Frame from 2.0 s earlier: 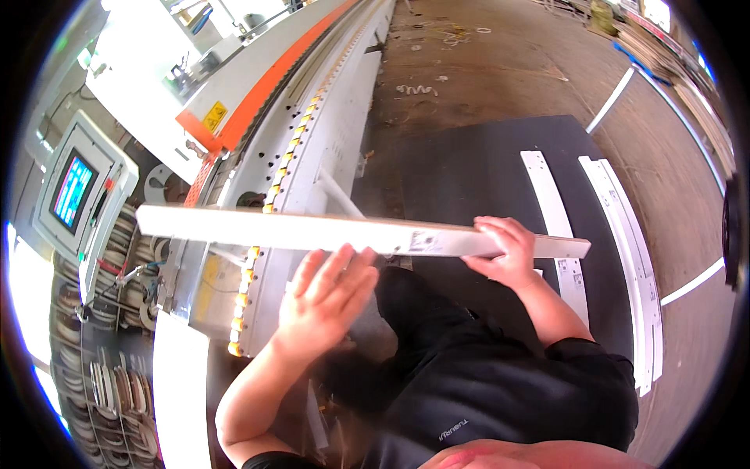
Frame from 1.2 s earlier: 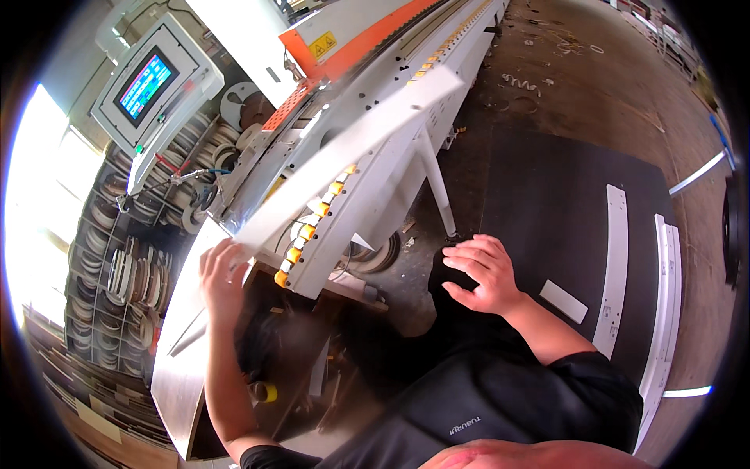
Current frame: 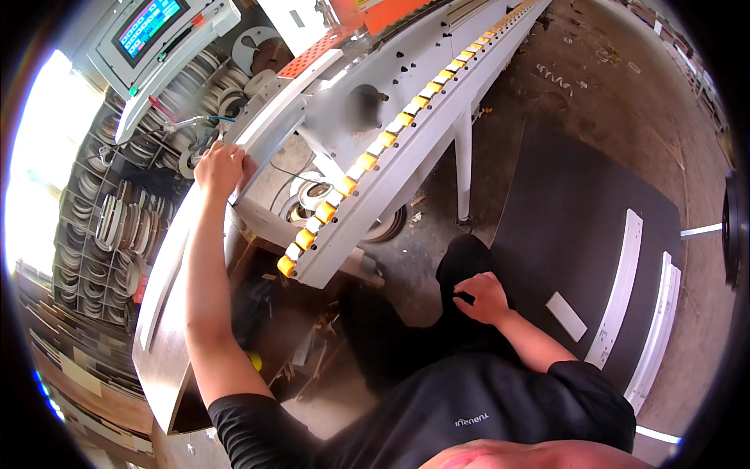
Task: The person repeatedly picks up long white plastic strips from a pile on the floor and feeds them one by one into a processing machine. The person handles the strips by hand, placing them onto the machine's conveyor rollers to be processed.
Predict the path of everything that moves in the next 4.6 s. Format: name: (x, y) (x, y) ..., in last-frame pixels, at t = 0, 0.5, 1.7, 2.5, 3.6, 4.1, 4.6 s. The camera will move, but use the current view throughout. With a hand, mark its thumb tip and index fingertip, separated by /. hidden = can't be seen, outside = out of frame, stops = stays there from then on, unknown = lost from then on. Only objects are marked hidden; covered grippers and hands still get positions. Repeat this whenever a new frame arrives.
long white strip: (225, 158) (231, 153) (236, 146) (236, 146) (246, 129) (243, 125) (233, 157)
left hand: (238, 150)/(237, 152) (241, 149)/(239, 148) (236, 153)/(232, 151) (235, 155)/(231, 152) (268, 120)/(262, 123) (272, 114)/(269, 112) (196, 219)/(194, 214)

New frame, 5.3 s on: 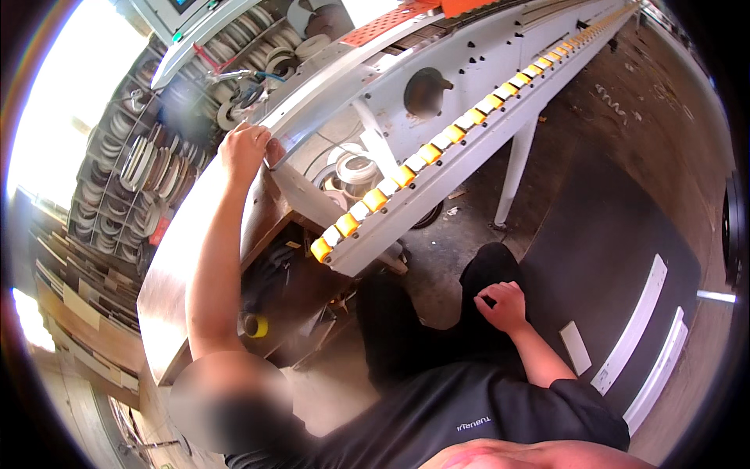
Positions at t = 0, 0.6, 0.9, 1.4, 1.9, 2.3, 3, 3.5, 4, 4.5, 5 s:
long white strip: (328, 77) (360, 45) (380, 30) hidden hidden hidden hidden hidden hidden hidden hidden
long white strip: (645, 326) (645, 326) (632, 356) (635, 363) (664, 322) (631, 300) (360, 136) (263, 153) (264, 120) (265, 119) (243, 138)
left hand: (267, 132)/(265, 131) (283, 104)/(280, 94) (279, 105)/(277, 97) (284, 109)/(285, 106) (312, 100)/(315, 84) (506, 279)/(530, 280) (275, 208)/(278, 184) (263, 161)/(262, 144) (283, 115)/(281, 120) (285, 113)/(281, 111) (262, 118)/(259, 112)
right hand: (478, 300)/(484, 300) (582, 340)/(590, 338) (581, 387)/(594, 396) (584, 404)/(593, 412) (608, 380)/(622, 385) (590, 330)/(616, 325) (522, 310)/(541, 292) (480, 319)/(487, 305) (478, 317)/(483, 309) (478, 312)/(483, 307) (480, 310)/(485, 304)

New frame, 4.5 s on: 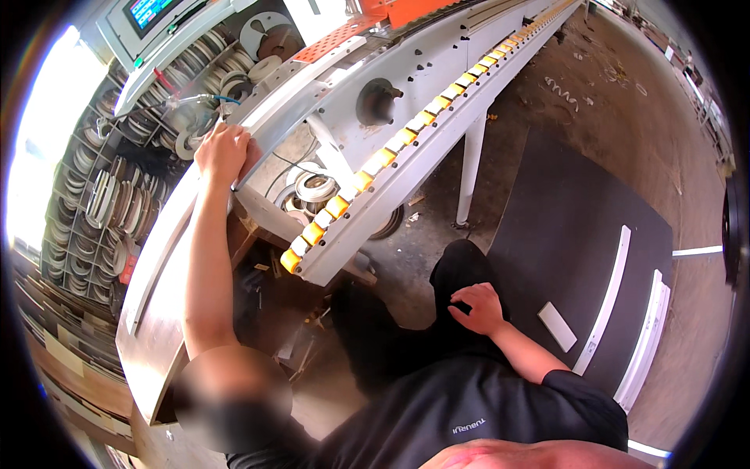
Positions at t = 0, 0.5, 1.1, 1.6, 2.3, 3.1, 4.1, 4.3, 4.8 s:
long white strip: (225, 141) (202, 163) (226, 145) (246, 132) (245, 131) (248, 130) (254, 113) (264, 104) (260, 110)
left hand: (243, 134)/(240, 132) (221, 140)/(218, 135) (238, 138)/(239, 135) (233, 141)/(230, 136) (233, 141)/(231, 135) (233, 141)/(231, 136) (273, 104)/(267, 110) (289, 90)/(283, 96) (287, 101)/(277, 96)

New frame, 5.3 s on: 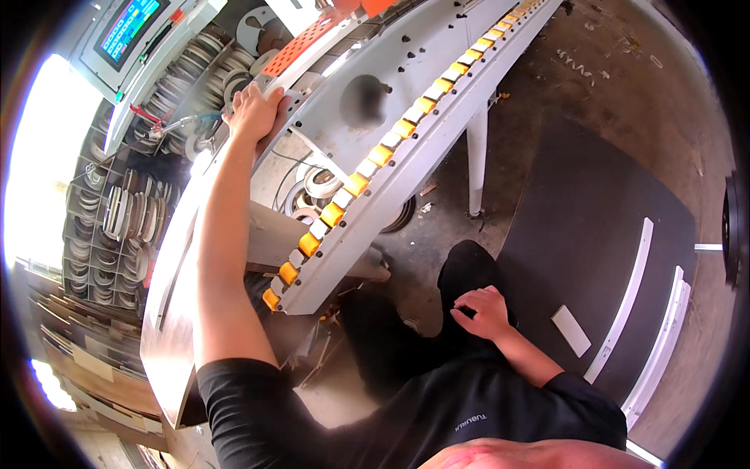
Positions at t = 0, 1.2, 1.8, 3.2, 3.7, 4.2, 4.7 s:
long white strip: (248, 117) (249, 123) (284, 74) hidden hidden hidden hidden
long white strip: (629, 301) (629, 301) (624, 315) (414, 298) (211, 208) (197, 198) (199, 192)
left hand: (280, 90)/(253, 89) (197, 207)/(195, 211) (206, 165)/(206, 157) (355, 295)/(359, 290) (192, 264)/(185, 248) (189, 230)/(182, 224) (193, 221)/(184, 214)
right hand: (456, 312)/(462, 310) (459, 305)/(464, 304) (591, 339)/(601, 340) (542, 306)/(573, 290) (502, 312)/(516, 300) (454, 323)/(459, 313) (452, 313)/(459, 307)

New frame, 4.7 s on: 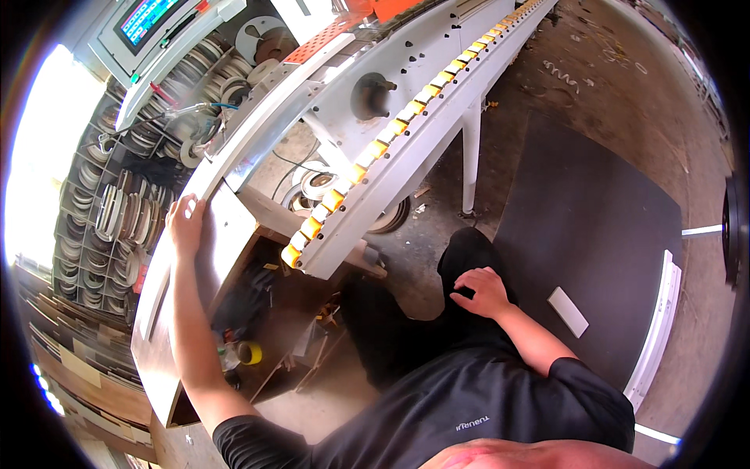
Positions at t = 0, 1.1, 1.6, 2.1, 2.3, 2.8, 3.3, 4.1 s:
left hand: (201, 202)/(192, 197) (193, 209)/(185, 211) (191, 208)/(183, 211) (191, 208)/(183, 207) (193, 209)/(186, 207) (196, 206)/(188, 208) (199, 204)/(189, 206) (207, 187)/(198, 190)

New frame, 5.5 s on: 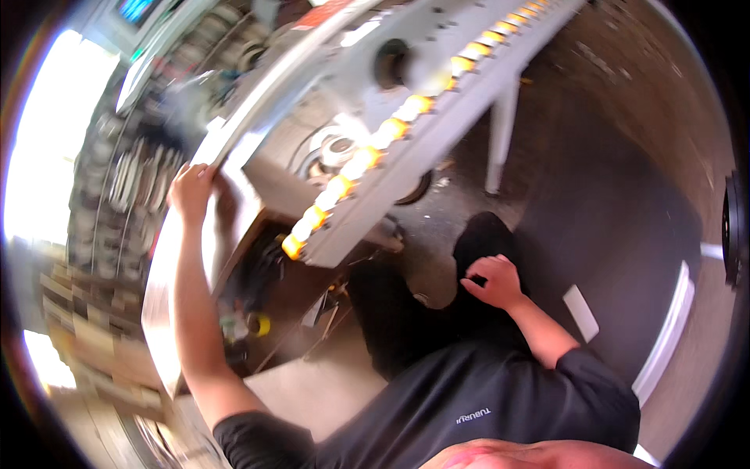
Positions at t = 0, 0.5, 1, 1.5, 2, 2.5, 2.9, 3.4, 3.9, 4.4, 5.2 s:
long white strip: (225, 131) (267, 74) (261, 57) hidden hidden hidden (255, 85) (245, 100) (247, 115) (240, 134) (240, 134)
bunch of long white strips: (671, 331) (671, 331) (671, 331) (665, 396) (659, 388) (664, 357) (640, 318) (615, 278) stops
short white labelled piece: hidden hidden hidden (630, 409) (626, 411) (628, 377) (618, 328) (621, 305) (576, 286) (574, 264) (566, 292)
left hand: (208, 170)/(204, 169) (234, 112)/(228, 111) (229, 108)/(224, 104) (228, 143)/(221, 139) (235, 140)/(225, 137) (231, 143)/(219, 140) (237, 144)/(226, 141) (217, 158)/(220, 151) (229, 164)/(230, 158) (247, 166)/(244, 159) (245, 170)/(241, 162)
right hand: (465, 282)/(473, 278) (467, 287)/(472, 282) (600, 326)/(611, 324) (618, 406)/(631, 419) (613, 411)/(628, 419) (613, 379)/(633, 388) (600, 327)/(628, 335) (610, 311)/(622, 304) (574, 308)/(589, 290) (564, 286)/(584, 272) (564, 315)/(580, 306)

